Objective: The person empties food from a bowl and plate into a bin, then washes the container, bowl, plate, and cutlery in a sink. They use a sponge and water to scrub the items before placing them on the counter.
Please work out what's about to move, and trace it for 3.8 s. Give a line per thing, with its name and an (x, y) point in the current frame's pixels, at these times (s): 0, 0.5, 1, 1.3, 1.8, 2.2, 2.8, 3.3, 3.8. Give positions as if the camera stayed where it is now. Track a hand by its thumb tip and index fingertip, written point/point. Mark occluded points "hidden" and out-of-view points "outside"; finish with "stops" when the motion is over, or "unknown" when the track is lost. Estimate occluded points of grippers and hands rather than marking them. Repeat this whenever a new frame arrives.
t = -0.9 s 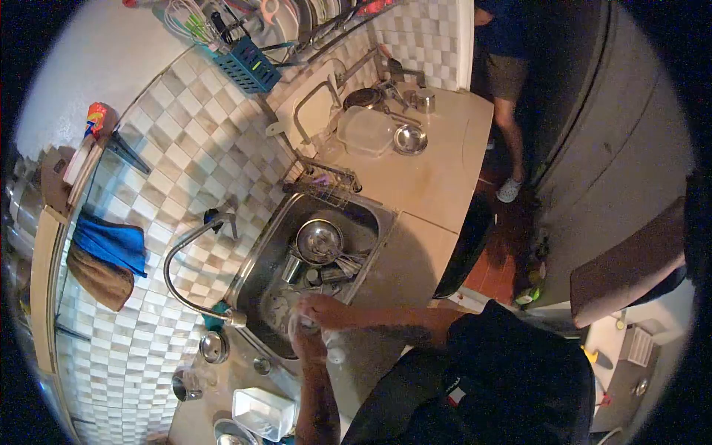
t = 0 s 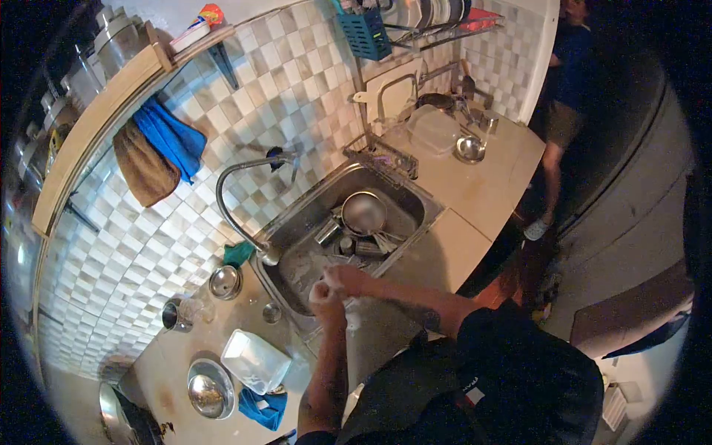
yellow and green sponge: (323, 290) (288, 314) (264, 356) (252, 352) (265, 357) (244, 352) (244, 352) (266, 366) (270, 365)
small metal cup: (327, 278) (349, 270) (342, 277) (342, 277) (342, 277) (342, 277) (342, 277) (342, 277) hidden
small metal cup: (271, 313) (266, 314) (261, 316) (255, 320) (254, 315) (254, 310) (253, 303) (258, 311) hidden
left hand: (334, 283)/(332, 282) (280, 316)/(281, 315) (265, 361)/(256, 355) (260, 358)/(246, 348) (270, 362)/(264, 357) (256, 358)/(238, 347) (257, 356)/(241, 351) (254, 346)/(240, 340) (261, 316)/(254, 305)
right hand: (332, 289)/(325, 278) (354, 274)/(347, 261) (271, 324)/(268, 318) (259, 326)/(262, 321) (264, 325)/(260, 322) (256, 324)/(251, 314) (263, 323)/(261, 320) (266, 321)/(266, 316) (258, 318)/(259, 314)

